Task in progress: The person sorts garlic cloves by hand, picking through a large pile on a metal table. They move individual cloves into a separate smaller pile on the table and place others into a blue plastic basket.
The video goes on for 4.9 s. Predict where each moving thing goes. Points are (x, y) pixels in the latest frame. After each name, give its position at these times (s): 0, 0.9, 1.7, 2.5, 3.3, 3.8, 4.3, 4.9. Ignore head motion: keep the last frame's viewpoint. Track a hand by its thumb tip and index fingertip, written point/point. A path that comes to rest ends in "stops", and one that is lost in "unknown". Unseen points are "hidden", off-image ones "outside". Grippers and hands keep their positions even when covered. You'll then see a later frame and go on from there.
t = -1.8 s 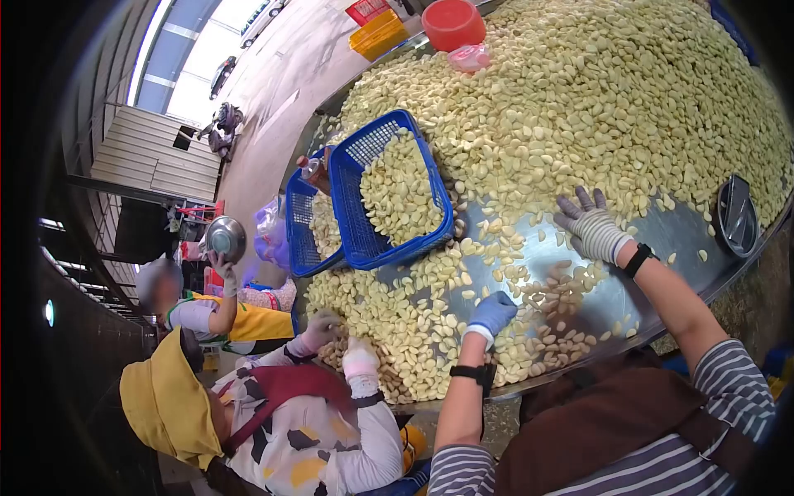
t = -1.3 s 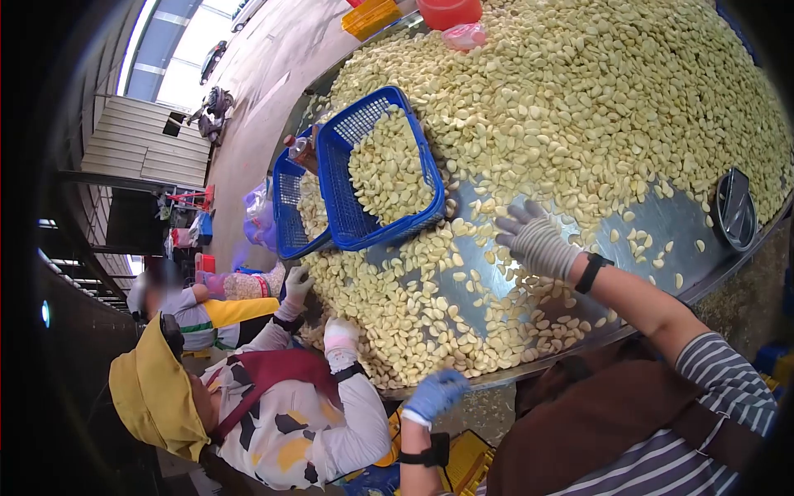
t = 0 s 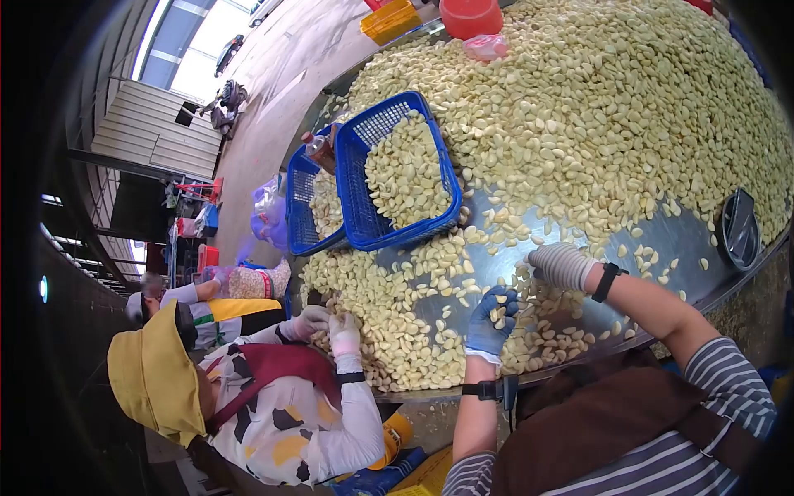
handful of garlic cloves: (500, 311) (511, 289) (535, 305) (536, 307) (537, 297) hidden hidden hidden
left hand: (492, 298)/(499, 288) (496, 269)/(515, 264) (521, 284)/(541, 279) (522, 291)/(536, 282) (520, 278)/(543, 274) (449, 198)/(466, 185) (446, 262)/(433, 255) (515, 209)/(509, 194)
right hand: (539, 272)/(541, 264) (587, 259)/(586, 252) (589, 254)/(585, 244) (563, 292)/(562, 281) (568, 256)/(564, 241) (602, 219)/(599, 210) (591, 215)/(582, 196) (595, 210)/(591, 204)

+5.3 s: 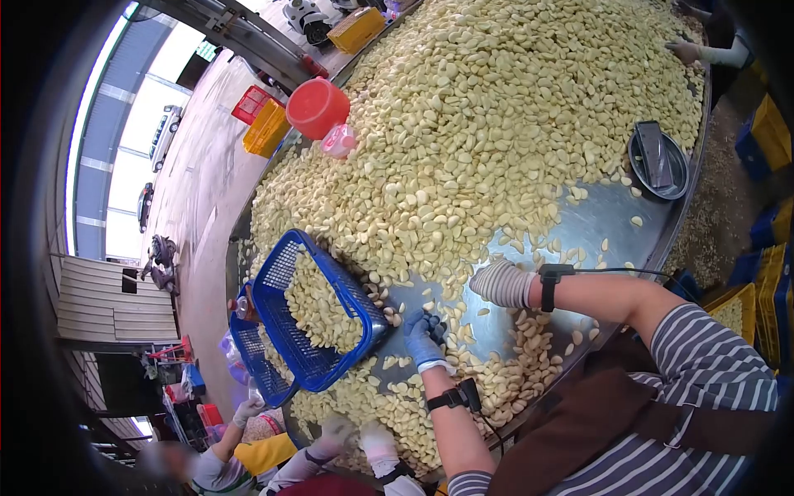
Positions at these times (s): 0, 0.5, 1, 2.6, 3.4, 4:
left hand: (423, 315)/(420, 310) (400, 279)/(392, 277) (405, 303)/(397, 301) (437, 330)/(434, 317) (458, 264)/(447, 250) (450, 342)/(428, 335)
right hand: (486, 288)/(484, 285) (493, 285)/(490, 277) (497, 282)/(493, 277) (424, 343)/(423, 334) (444, 193)/(445, 189) (465, 338)/(466, 326)

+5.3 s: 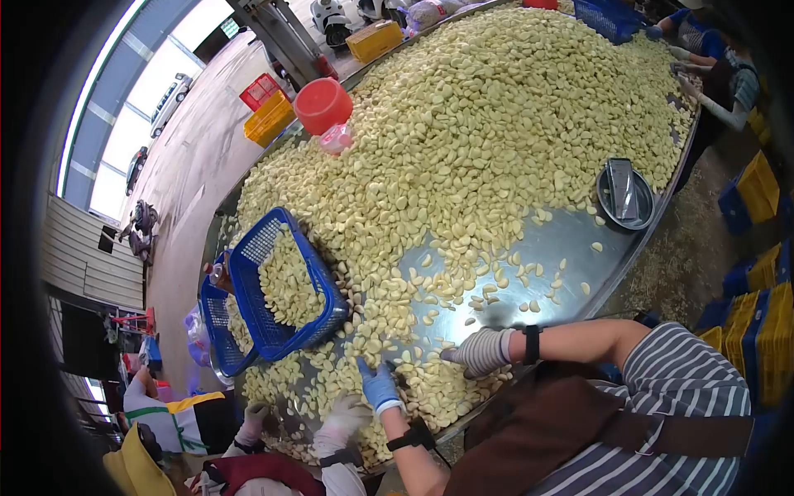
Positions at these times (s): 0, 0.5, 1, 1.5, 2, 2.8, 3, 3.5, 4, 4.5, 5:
handful of garlic cloves: hidden hidden hidden hidden (380, 411) (396, 410) (394, 414) (388, 424) (406, 403) (425, 380) (443, 357)
left hand: (382, 364)/(363, 355) (403, 397)/(398, 397) (426, 355)/(420, 353) (386, 388)/(375, 389) (369, 404)/(373, 399) (397, 409)/(389, 406) (403, 405)/(391, 401) (384, 415)/(391, 413) (445, 398)/(433, 401) (439, 397)/(426, 401) (430, 341)/(440, 337)
right hand: (473, 370)/(453, 355) (470, 303)/(472, 299) (418, 331)/(416, 328) (454, 335)/(447, 328) (458, 338)/(459, 329) (538, 342)/(556, 334) (539, 336)/(552, 327) (465, 342)/(461, 338) (490, 363)/(484, 358) (471, 369)/(462, 363) (456, 304)/(452, 287)

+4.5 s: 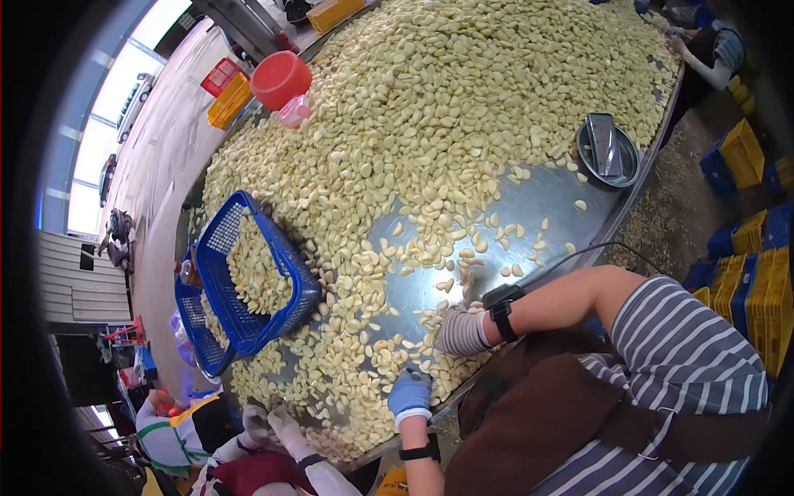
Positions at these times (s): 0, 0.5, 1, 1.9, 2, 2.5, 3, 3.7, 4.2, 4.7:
handful of garlic cloves: (407, 361) (423, 333) (461, 336) (468, 327) (461, 320) (428, 304) (436, 309) (426, 326) (423, 347) (340, 335)
left hand: (425, 374)/(413, 379) (408, 317)/(418, 312) (466, 317)/(477, 320) (472, 306)/(481, 303) (461, 299)/(471, 295) (408, 286)/(429, 279) (428, 289)/(439, 283) (415, 308)/(425, 299) (409, 329)/(421, 323) (310, 334)/(321, 312)
right hand: (456, 340)/(446, 335) (432, 276)/(426, 257) (463, 201)/(464, 196) (477, 220)/(473, 210) (478, 223)/(476, 212) (451, 233)/(444, 227) (463, 224)/(466, 220) (428, 281)/(423, 267) (410, 292)/(407, 283) (408, 274)/(404, 266)

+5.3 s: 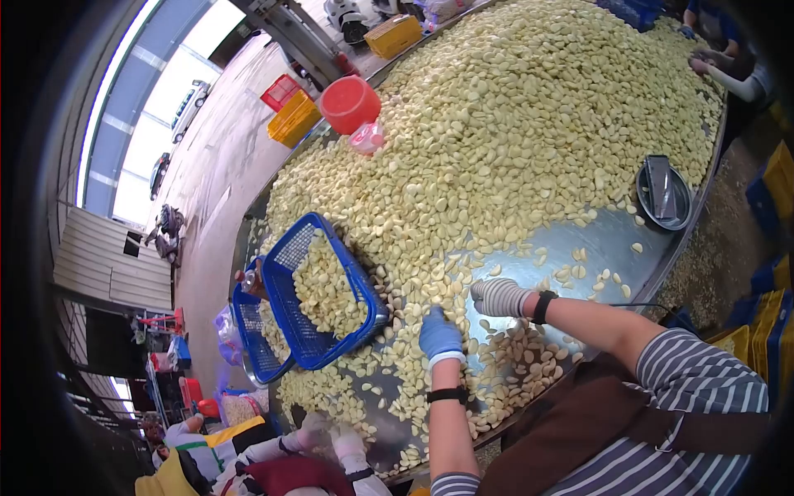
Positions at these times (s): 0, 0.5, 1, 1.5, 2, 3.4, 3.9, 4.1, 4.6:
handful of garlic cloves: hidden hidden (431, 378) (422, 373) hidden hidden hidden hidden (438, 409)
left hand: (448, 319)/(438, 312) (432, 360)/(425, 360) (423, 373)/(424, 370) (417, 373)/(418, 364) (542, 342)/(542, 318) (451, 398)/(442, 389) (442, 373)/(438, 371) (461, 361)/(454, 356) (435, 399)/(442, 392)
right hand: (478, 304)/(478, 298) (538, 213)/(540, 209) (466, 240)/(462, 236) (326, 284)/(310, 260) (594, 171)/(595, 155) (500, 311)/(491, 311) (474, 368)/(470, 364) (485, 352)/(477, 347) (497, 319)/(490, 315)

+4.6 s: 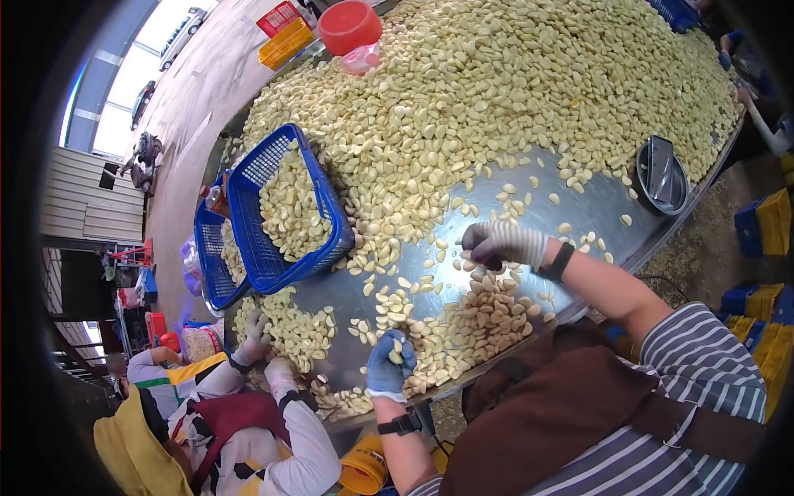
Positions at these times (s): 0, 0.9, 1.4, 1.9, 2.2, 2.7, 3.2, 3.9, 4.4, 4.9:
left hand: (395, 338)/(403, 332) (421, 342)/(417, 341) (393, 339)/(372, 342) (404, 332)/(407, 325) (512, 325)/(514, 326) (403, 273)/(402, 269) (380, 278)/(371, 268) (410, 272)/(410, 276) (493, 295)/(490, 277) (508, 304)/(505, 296)
right hand: (474, 257)/(466, 253) (462, 260)/(452, 262) (498, 286)/(504, 283) (505, 295)/(504, 286) (512, 244)/(503, 248) (512, 197)/(513, 192) (515, 226)/(518, 216) (520, 232)/(521, 225) (501, 293)/(504, 298) (510, 304)/(511, 310)

